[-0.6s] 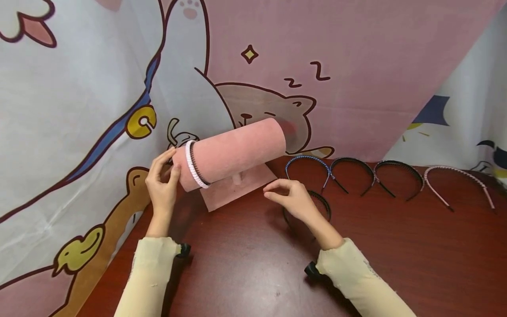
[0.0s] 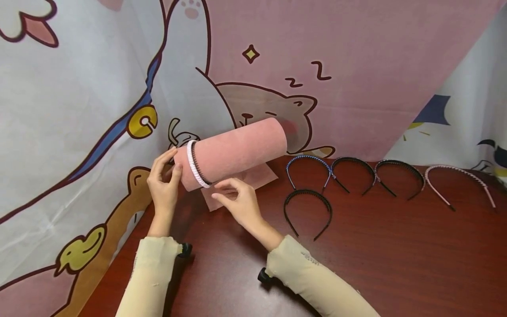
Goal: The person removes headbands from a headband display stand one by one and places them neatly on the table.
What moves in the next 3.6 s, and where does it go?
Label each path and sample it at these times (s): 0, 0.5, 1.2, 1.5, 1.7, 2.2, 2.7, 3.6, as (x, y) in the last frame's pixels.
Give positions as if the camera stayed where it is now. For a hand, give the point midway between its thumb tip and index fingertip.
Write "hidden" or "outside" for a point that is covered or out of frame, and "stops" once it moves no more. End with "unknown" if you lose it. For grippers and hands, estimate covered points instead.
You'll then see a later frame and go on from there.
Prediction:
pale pink-white ribbed headband: (193, 166) (194, 164) (215, 155) (225, 152) (236, 150) (263, 141) (306, 139) hidden
right hand: (219, 191) (211, 188) (234, 175) (245, 170) (255, 169) (285, 162) (338, 145) unknown

